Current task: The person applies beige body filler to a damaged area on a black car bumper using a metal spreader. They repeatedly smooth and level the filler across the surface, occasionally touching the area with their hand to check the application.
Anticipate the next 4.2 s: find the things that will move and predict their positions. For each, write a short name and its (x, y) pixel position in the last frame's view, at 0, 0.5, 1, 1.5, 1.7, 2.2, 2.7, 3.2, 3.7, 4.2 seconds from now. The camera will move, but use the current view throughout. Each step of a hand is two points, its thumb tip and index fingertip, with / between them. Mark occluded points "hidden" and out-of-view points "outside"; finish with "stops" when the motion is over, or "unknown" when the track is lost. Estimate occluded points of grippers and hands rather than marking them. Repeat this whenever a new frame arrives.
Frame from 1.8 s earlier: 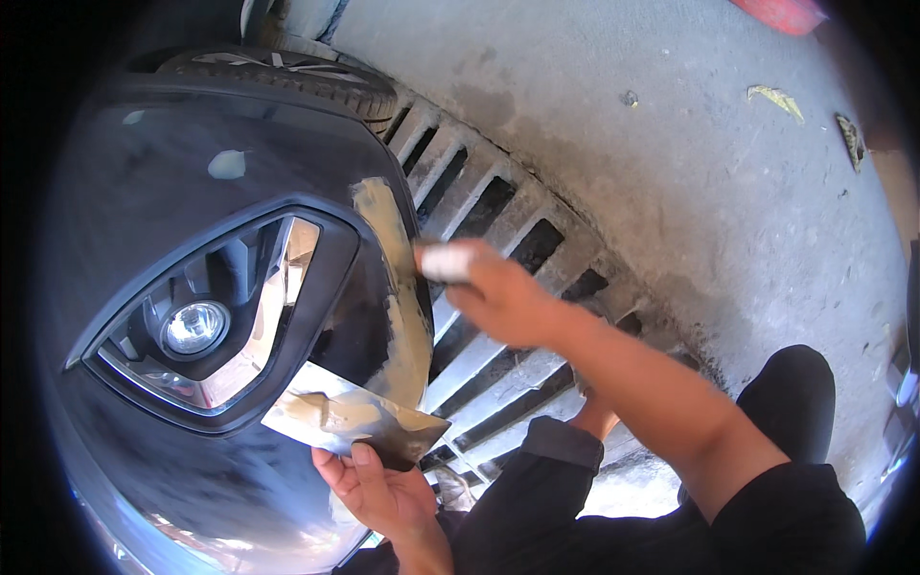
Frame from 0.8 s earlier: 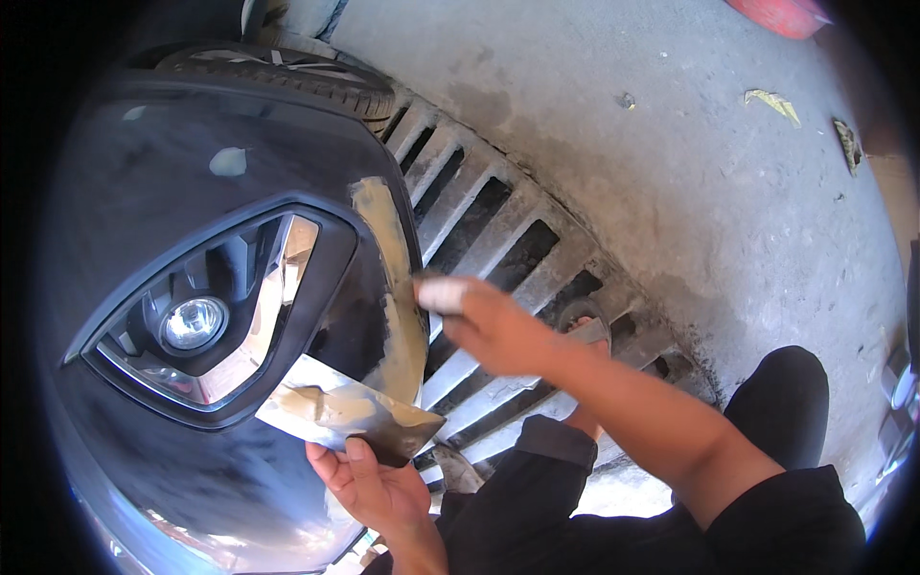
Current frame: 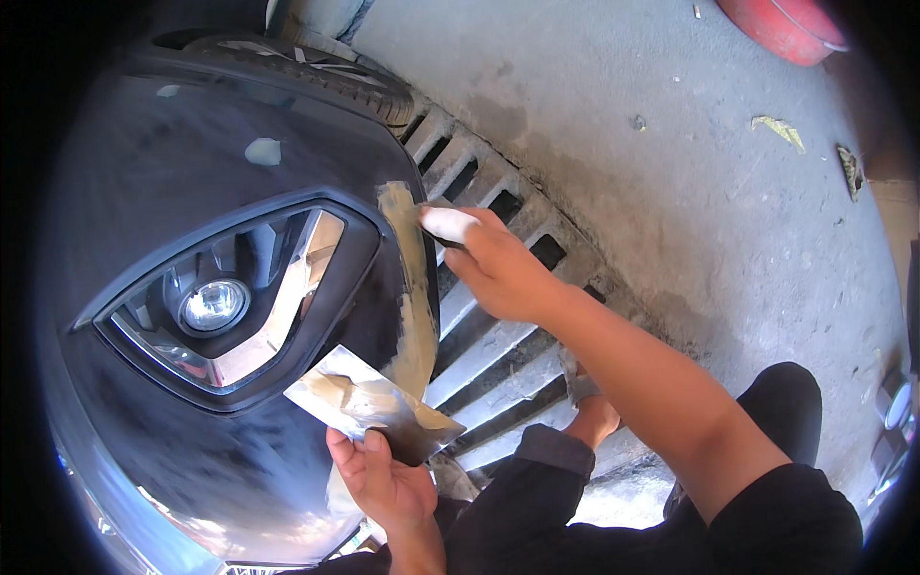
metal plate loaded with beige filler: (372, 405) (404, 403) (448, 432) (399, 448) (398, 445) (400, 447) (404, 445) (409, 440) (413, 435) (434, 430)
thin metal spreader: (438, 230) (468, 297) (424, 346) (371, 370) (372, 367) (376, 368) (385, 362) (394, 365) (403, 358) (430, 347)
left hand: (373, 436)/(339, 396) (395, 434)/(371, 391) (429, 455)/(426, 405) (398, 474)/(377, 427) (397, 470)/(376, 427) (400, 471)/(377, 429) (401, 468)/(383, 424) (403, 467)/(391, 421) (406, 464)/(397, 416) (420, 453)/(419, 398)
right hand: (451, 256)/(432, 217) (477, 298)/(454, 249) (454, 331)/(395, 304) (405, 268)/(457, 213) (406, 267)/(460, 203) (395, 240)/(451, 190) (426, 268)/(477, 220) (385, 179)/(446, 182) (427, 218)/(469, 221) (470, 339)/(414, 297)

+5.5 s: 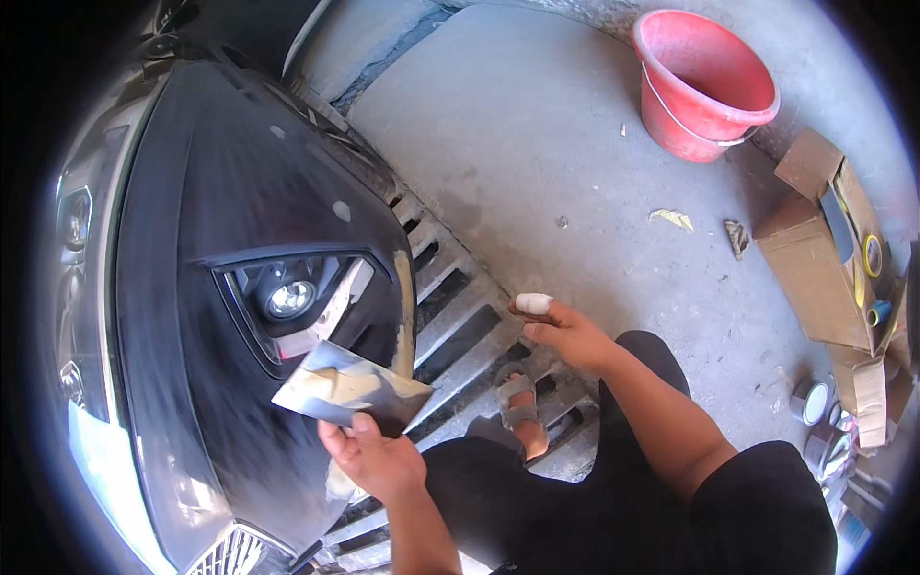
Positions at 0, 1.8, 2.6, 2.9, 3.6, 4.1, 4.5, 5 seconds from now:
metal plate loaded with beige filler: (352, 391) (337, 316) (311, 348) (295, 384) (333, 394) (335, 396) (338, 386) (340, 376)
thin metal spreader: (533, 315) (446, 274) (464, 290) (493, 292) (444, 272) (412, 284) (401, 282) (402, 289)
left hand: (359, 417)/(325, 397) (343, 330)/(306, 320) (329, 368)/(280, 367) (309, 406)/(264, 401) (340, 418)/(304, 405) (334, 411)/(299, 389) (338, 399)/(305, 378) (341, 394)/(308, 379)
right hand: (527, 327)/(516, 298) (454, 291)/(445, 276) (471, 311)/(453, 284) (499, 294)/(483, 280) (447, 283)/(437, 267) (419, 301)/(409, 278) (414, 303)/(402, 278) (415, 305)/(405, 286)

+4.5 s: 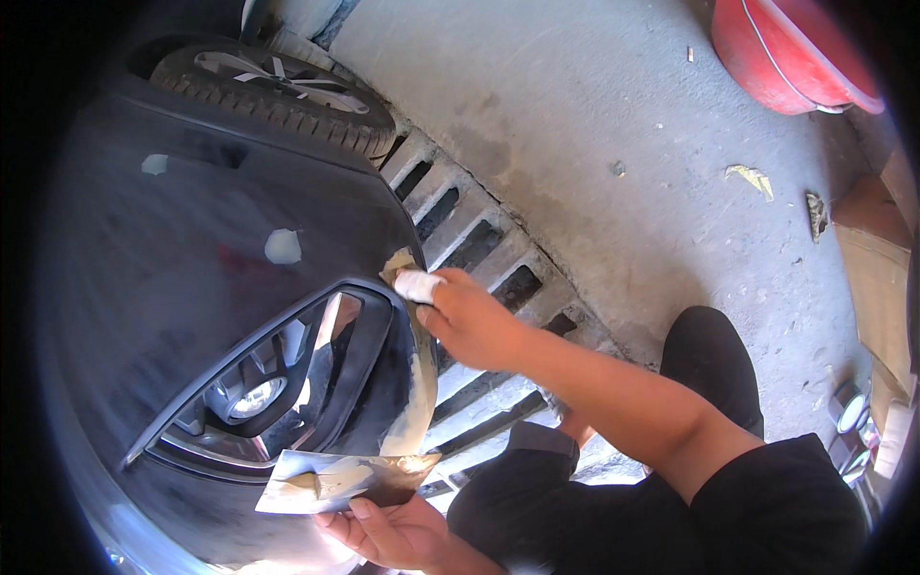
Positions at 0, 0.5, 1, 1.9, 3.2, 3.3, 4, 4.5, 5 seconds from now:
metal plate loaded with beige filler: (346, 482) (346, 461) (367, 420) (344, 434) (346, 438) (350, 434) (362, 426) (365, 461) (318, 552)
thin metal spreader: (407, 287) (410, 300) (462, 382) (419, 265) (437, 312) (444, 304) (479, 447) (484, 434) (611, 443)
left hand: (350, 505)/(306, 477) (352, 491)/(311, 468) (369, 453)/(328, 426) (346, 461)/(309, 444) (348, 467)/(312, 444) (354, 464)/(314, 439) (371, 460)/(334, 426) (398, 498)/(353, 471) (338, 573)/(304, 562)
right hand: (428, 315)/(407, 281) (429, 324)/(413, 293) (489, 413)/(453, 388) (433, 285)/(417, 256) (442, 327)/(424, 302) (445, 313)/(429, 288) (510, 472)/(468, 442) (521, 475)/(476, 477) (601, 452)/(579, 408)

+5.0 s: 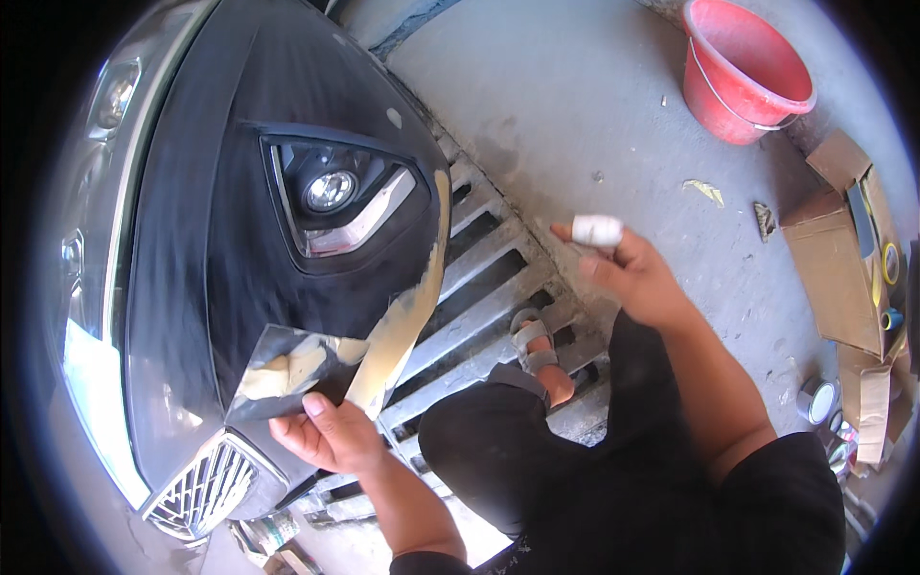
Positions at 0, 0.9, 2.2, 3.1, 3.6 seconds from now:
metal plate loaded with beige filler: (298, 372) hidden (366, 472) (378, 463) (380, 462)
thin metal spreader: (589, 259) (551, 326) (419, 365) (406, 363) (408, 359)
left hand: (307, 404)/(273, 388) (386, 436)/(374, 417) (367, 490)/(347, 472) (377, 479)/(363, 461) (381, 479)/(367, 462)
right hand: (583, 263)/(564, 228) (558, 324)/(549, 292) (425, 391)/(414, 375) (411, 388)/(397, 378) (414, 387)/(399, 378)

